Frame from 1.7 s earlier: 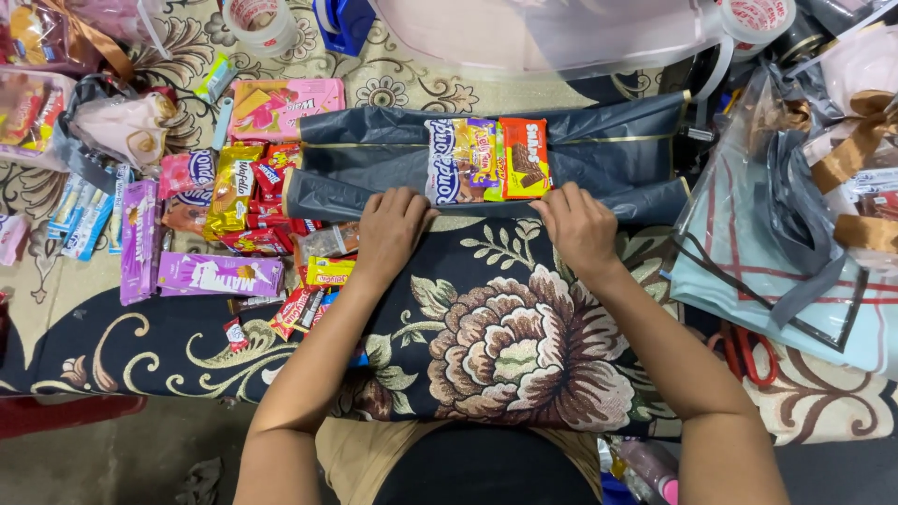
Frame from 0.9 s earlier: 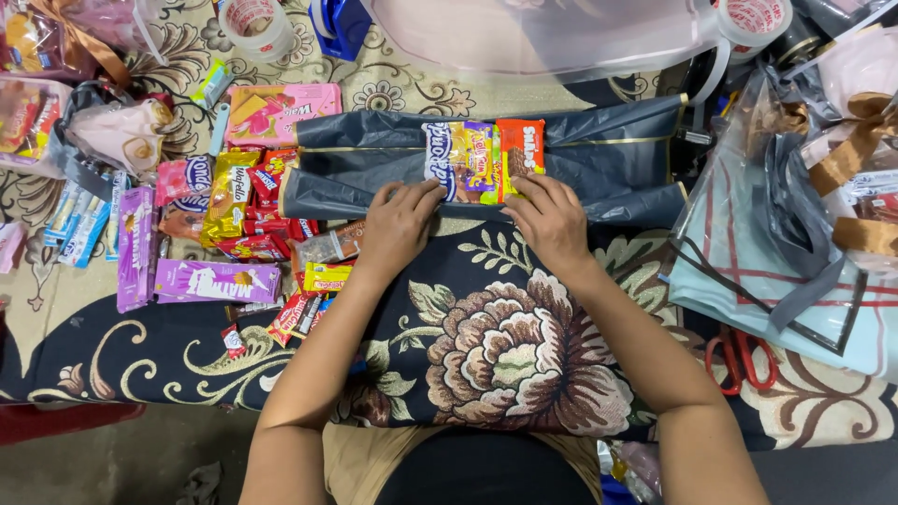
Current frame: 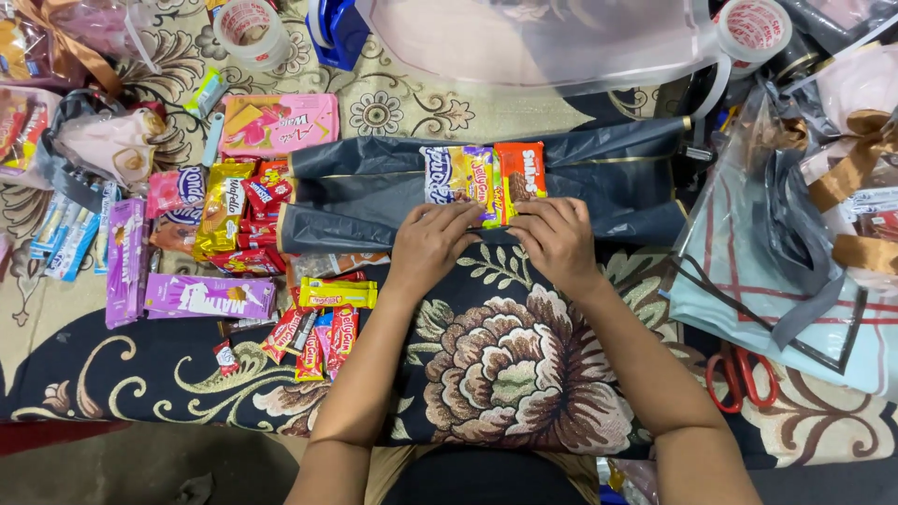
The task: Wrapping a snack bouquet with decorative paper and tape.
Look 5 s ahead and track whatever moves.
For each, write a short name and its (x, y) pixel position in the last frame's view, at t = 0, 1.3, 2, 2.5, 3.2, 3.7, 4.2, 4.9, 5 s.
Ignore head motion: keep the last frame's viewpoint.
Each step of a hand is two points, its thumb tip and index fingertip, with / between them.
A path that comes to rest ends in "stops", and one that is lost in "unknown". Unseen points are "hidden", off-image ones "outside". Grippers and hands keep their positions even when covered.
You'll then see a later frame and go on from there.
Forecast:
strip of clear tape: hidden hidden hidden (703, 157) (701, 177) (603, 190) (504, 201) (495, 209) (494, 209)
left hand: (482, 236)/(484, 208) (483, 228)/(488, 204) (484, 229)/(488, 206) (483, 228)/(487, 205) (482, 228)/(487, 204) (482, 229)/(487, 204) (481, 228)/(477, 190) stops
right hand: (510, 225)/(510, 222) (686, 149)/(680, 150) (710, 110)/(709, 125) (706, 156)/(699, 174) (701, 181)/(705, 194) (616, 198)/(605, 187) (501, 215)/(513, 187) (492, 210)/(506, 208) (491, 210)/(504, 209)

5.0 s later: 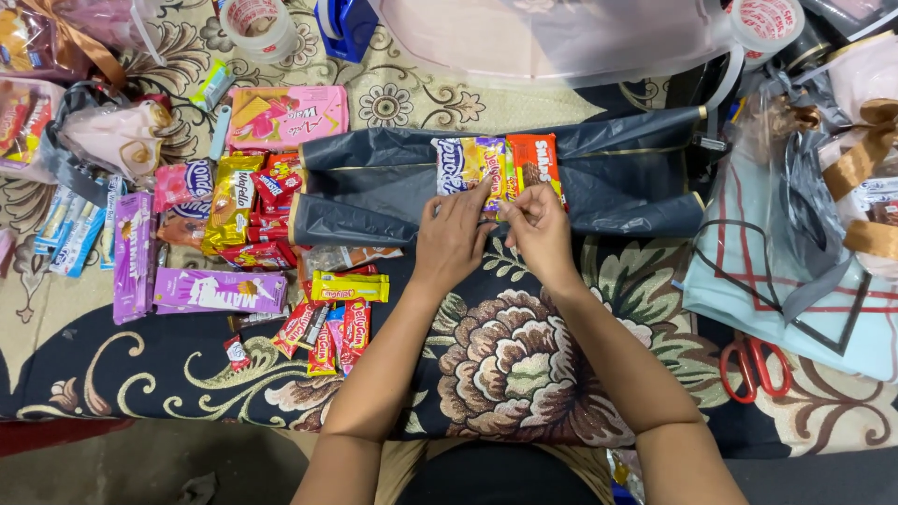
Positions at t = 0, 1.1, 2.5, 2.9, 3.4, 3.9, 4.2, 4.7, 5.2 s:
left hand: (495, 221)/(489, 179) (491, 219)/(500, 189) (489, 219)/(501, 189) (490, 219)/(500, 189) (489, 219)/(501, 191) (489, 218)/(501, 188) (498, 222)/(493, 204) (495, 225)/(483, 217) (454, 230)/(435, 224)
right hand: (504, 203)/(518, 202) (511, 229)/(511, 212) (508, 245)/(514, 226) (504, 222)/(507, 225) (501, 235)/(501, 236) (501, 241)/(503, 240) (510, 228)/(514, 215) (514, 225)/(522, 216) (522, 221)/(530, 218)

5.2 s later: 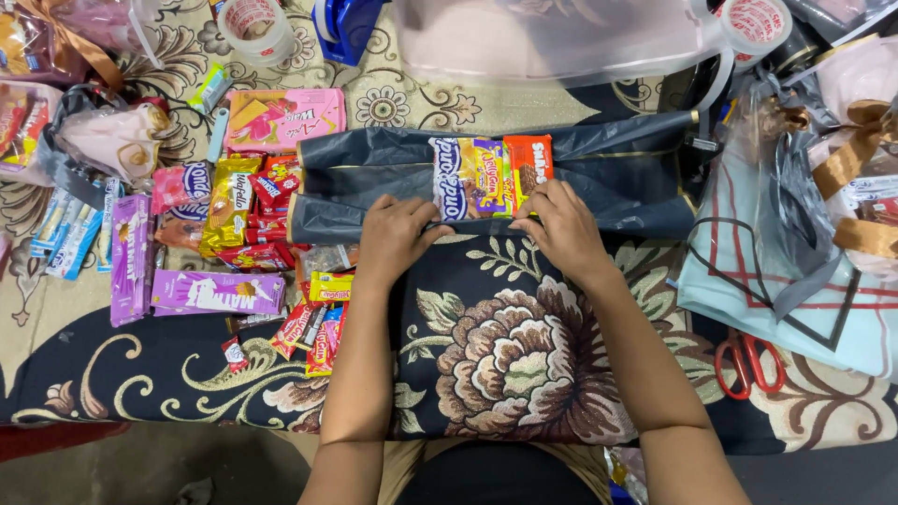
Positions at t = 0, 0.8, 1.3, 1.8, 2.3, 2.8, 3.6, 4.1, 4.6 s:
snack bundle in dark gold-edged wrapping paper: (491, 178) (494, 179) (492, 179) (496, 178) (490, 179) (489, 182) (485, 186) (475, 207) (475, 225)
left hand: (450, 230)/(431, 224) (440, 234)/(423, 228) (430, 229)/(417, 231) (410, 165)/(428, 151) (415, 144)/(419, 137) (409, 144)/(415, 132) (452, 228)/(440, 225) (435, 195)/(403, 179) (430, 218)/(397, 189)
right hand: (517, 221)/(525, 218) (523, 229)/(533, 219) (543, 228)/(555, 220) (559, 148)/(557, 147) (527, 133)/(530, 132) (554, 146)/(557, 142) (555, 172)/(549, 163) (550, 257)/(537, 232) (548, 279)/(537, 247)

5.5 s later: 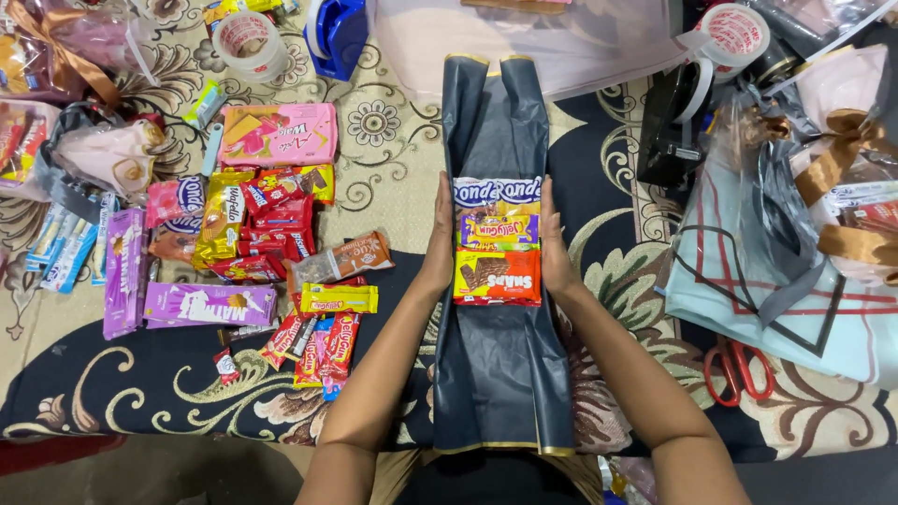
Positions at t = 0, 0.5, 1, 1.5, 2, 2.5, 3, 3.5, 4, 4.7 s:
left hand: (439, 211)/(443, 173) (448, 207)/(447, 168) (422, 203)/(438, 168) (430, 206)/(447, 173) (436, 206)/(449, 172) (446, 209)/(448, 172) (445, 211)/(453, 172) (436, 205)/(447, 171) (438, 206)/(444, 170) (463, 214)/(447, 170)
right hand: (553, 221)/(543, 185) (552, 212)/(543, 169) (542, 211)/(544, 170) (555, 209)/(548, 167) (532, 222)/(497, 199) (528, 224)/(507, 186) (544, 214)/(531, 171) (560, 208)/(543, 169) (525, 214)/(525, 189) (462, 177)/(449, 163)

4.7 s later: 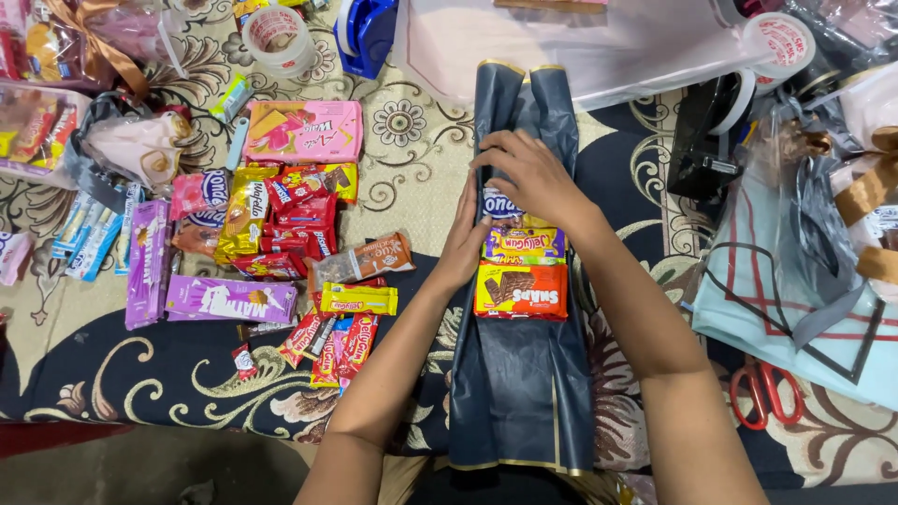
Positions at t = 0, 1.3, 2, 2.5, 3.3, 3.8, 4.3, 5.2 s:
left hand: (490, 218)/(476, 172) (486, 188)/(502, 183) (482, 192)/(492, 174) (490, 196)/(507, 180) (473, 183)/(470, 184) (479, 186)/(473, 175) (493, 203)/(486, 170) (490, 200)/(502, 185)
right hand: (491, 180)/(478, 166) (525, 175)/(515, 167) (539, 199)/(535, 189) (515, 208)/(516, 190) (518, 191)/(512, 188) (498, 157)/(493, 154) (488, 169)/(508, 163) (520, 186)/(520, 187)

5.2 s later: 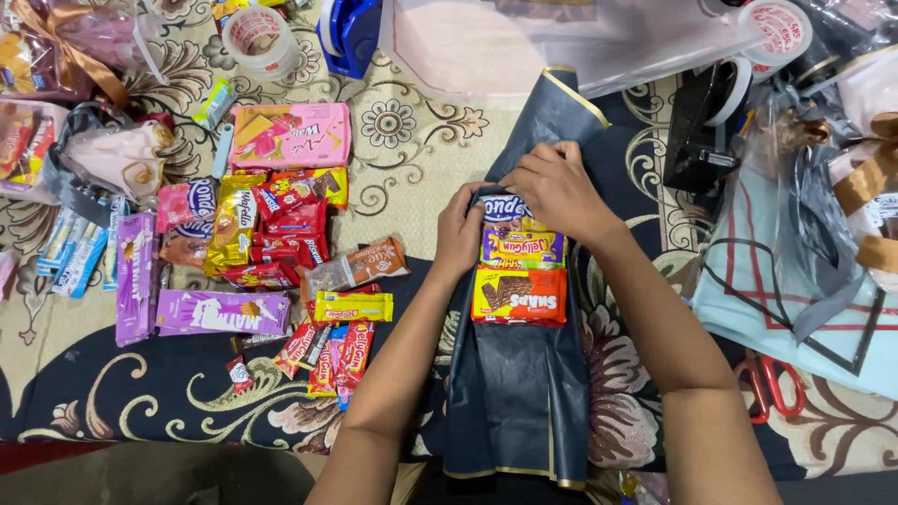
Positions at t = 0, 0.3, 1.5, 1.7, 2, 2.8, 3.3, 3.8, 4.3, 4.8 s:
left hand: (482, 204)/(495, 188) (475, 193)/(493, 181) (490, 223)/(450, 173) (488, 225)/(448, 174) (484, 221)/(452, 175) (488, 225)/(469, 173) (486, 226)/(478, 174) (466, 197)/(495, 197) (477, 201)/(502, 195) (476, 195)/(499, 194)
right hand: (513, 188)/(513, 188) (505, 190)/(506, 186) (458, 190)/(467, 195) (471, 201)/(475, 207) (457, 196)/(475, 202) (494, 173)/(496, 164) (507, 184)/(518, 190) (509, 187)/(513, 187) (531, 221)/(544, 202) (529, 220)/(543, 197)

